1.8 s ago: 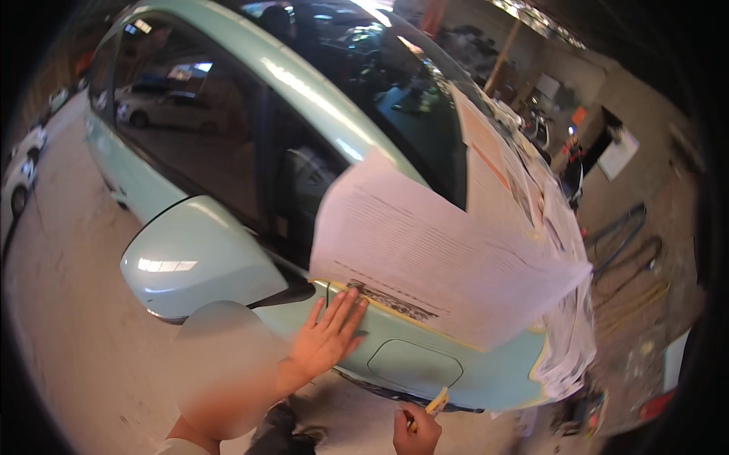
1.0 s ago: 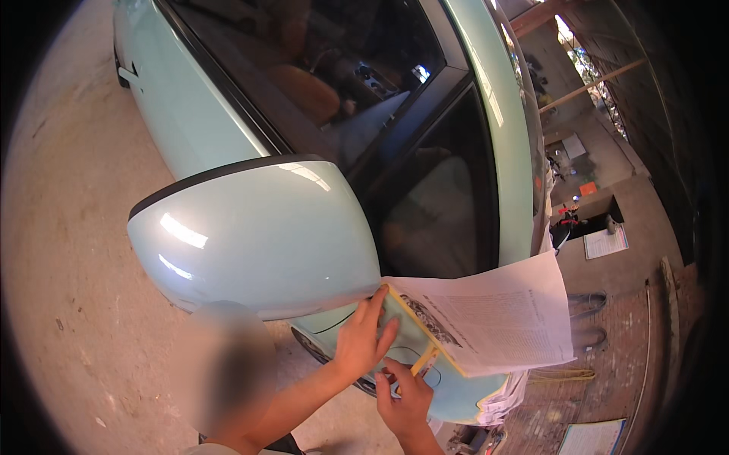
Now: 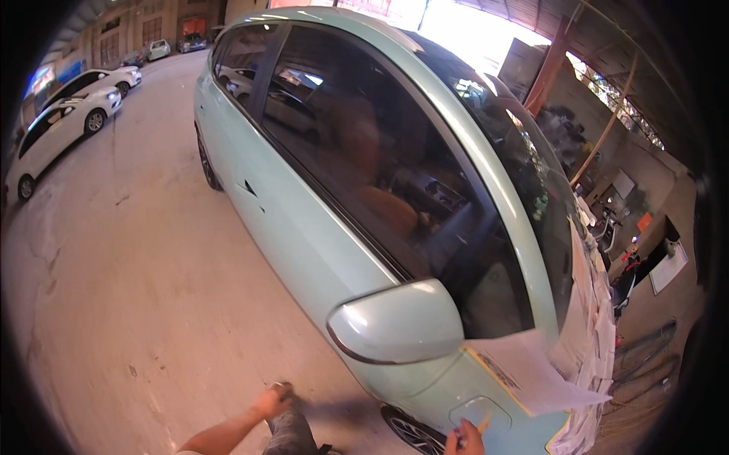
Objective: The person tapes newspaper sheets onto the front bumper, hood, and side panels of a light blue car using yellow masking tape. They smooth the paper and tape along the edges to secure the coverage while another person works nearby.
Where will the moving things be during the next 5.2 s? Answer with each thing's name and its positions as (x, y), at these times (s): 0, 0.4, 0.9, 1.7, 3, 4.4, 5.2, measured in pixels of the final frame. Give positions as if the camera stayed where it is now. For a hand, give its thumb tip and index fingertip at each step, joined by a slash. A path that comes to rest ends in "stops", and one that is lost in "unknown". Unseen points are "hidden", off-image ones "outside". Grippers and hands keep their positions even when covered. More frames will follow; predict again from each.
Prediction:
yellow masking tape roll: (482, 425) hidden hidden (428, 422) (508, 360) (507, 348) (544, 305)
newspaper sheet with taped edge: (530, 373) (530, 373) (530, 373) (530, 373) (557, 371) (561, 349) (557, 369)
light blue car door: (336, 216) (336, 216) (340, 246) (329, 249) (238, 318) (309, 381) (309, 381)
left hand: (291, 402)/(289, 388) (247, 247)/(243, 224) (256, 215)/(250, 202) (242, 216)/(231, 206) (127, 356)/(130, 343) (140, 423)/(126, 420) (456, 405)/(450, 387)
right hand: (450, 437)/(461, 425) outside outside (427, 404)/(451, 409) (472, 367)/(494, 344) (487, 366)/(488, 344) (524, 326)/(523, 310)

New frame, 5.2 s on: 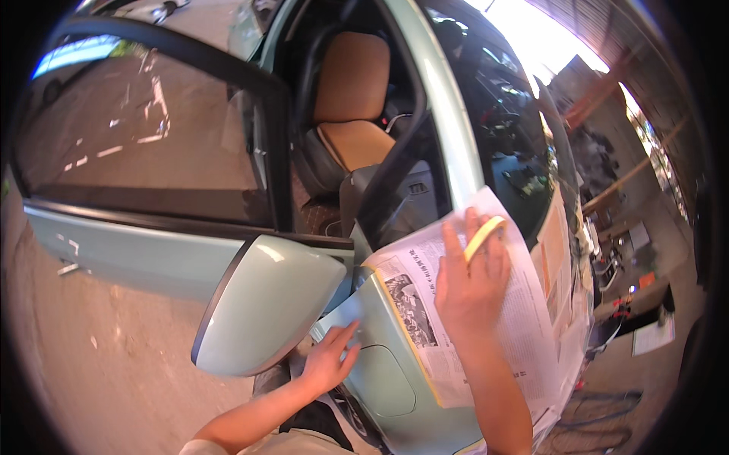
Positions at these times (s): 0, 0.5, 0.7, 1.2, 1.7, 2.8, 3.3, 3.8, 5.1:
yellow masking tape roll: (484, 238) (469, 218) (466, 201) (490, 188) (507, 186) (522, 184) stops
newspaper sheet with taped edge: (461, 313) (454, 297) (453, 298) (443, 292) (448, 291) (450, 287) (458, 290) (457, 286) (466, 287)
left hand: (357, 350)/(356, 324) (389, 300)/(380, 270) (389, 298)/(383, 275) (387, 291)/(382, 274) (390, 284)/(384, 270) (380, 274)/(373, 262) (381, 263)/(384, 268) (380, 269)/(379, 269) (387, 270)/(385, 274)
right hand: (452, 261)/(449, 228) (440, 235)/(421, 214) (437, 222)/(418, 206) (473, 217)/(456, 196) (473, 236)/(488, 195) (506, 210)/(515, 216) stops

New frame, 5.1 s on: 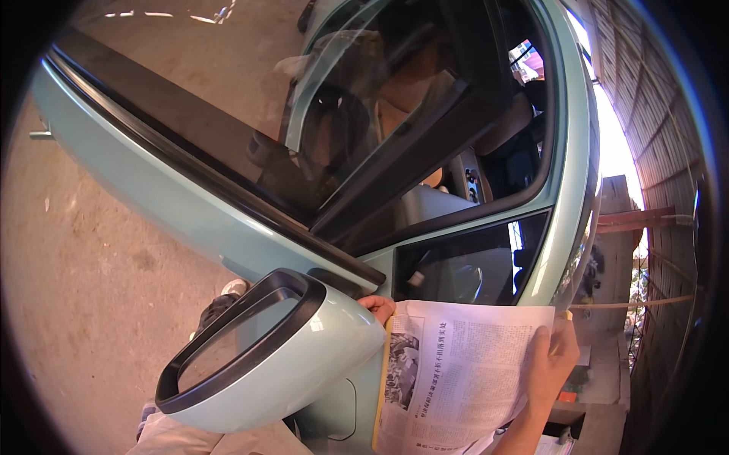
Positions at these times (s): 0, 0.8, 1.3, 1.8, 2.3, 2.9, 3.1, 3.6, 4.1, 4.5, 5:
yellow masking tape roll: (568, 316) (560, 340) (561, 386) (541, 405) outside outside outside (332, 454) outside (316, 432) (324, 428)
newspaper sheet with taped edge: (464, 373) (458, 379) (456, 376) (451, 374) (436, 355) (432, 356) (430, 355) (428, 364) (454, 406) (453, 393) (464, 411)
left hand: (389, 305)/(381, 305) (386, 324)/(387, 310) (383, 352)/(381, 311) (377, 385)/(373, 342) (375, 415)/(381, 381) (363, 402)/(381, 376) (359, 408)/(381, 383) (355, 417)/(356, 418) (368, 437)/(377, 445) (361, 431)/(364, 434) (368, 433)/(373, 439)
right hand: (544, 331)/(547, 336) (540, 334)/(544, 337) (519, 380)/(555, 363) (507, 399)/(541, 390) outside outside outside outside/(344, 449) (322, 449)/(354, 442) (307, 427)/(347, 419) (317, 421)/(355, 422)

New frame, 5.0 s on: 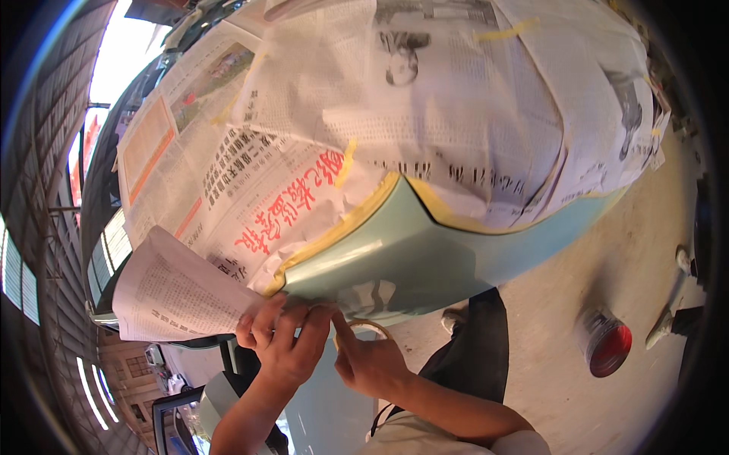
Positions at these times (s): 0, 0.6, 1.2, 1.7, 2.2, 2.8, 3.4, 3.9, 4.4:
yellow masking tape roll: (364, 336) (371, 335) (357, 334) (378, 328) (378, 279) (377, 270) (373, 270) (374, 270) (380, 270)
newspaper sheet with taped edge: (182, 291) (184, 296) (179, 300) (237, 333) (212, 354) (238, 374) (237, 348) (248, 372) (230, 344)
left hand: (319, 312)/(323, 306) (321, 303)/(321, 302) (303, 307)/(305, 304) (203, 324)/(206, 315) (162, 435)/(144, 439) (180, 366)/(175, 362) (221, 372)/(224, 363) (265, 342)/(253, 319) (306, 326)/(316, 302)
right hand: (342, 357)/(336, 308) (351, 346)/(339, 298) (355, 340)/(348, 297) (356, 352)/(365, 296) (326, 313)/(320, 310) (338, 299)/(329, 302) (339, 299)/(331, 301) (343, 296)/(332, 297) (344, 297)/(334, 295)

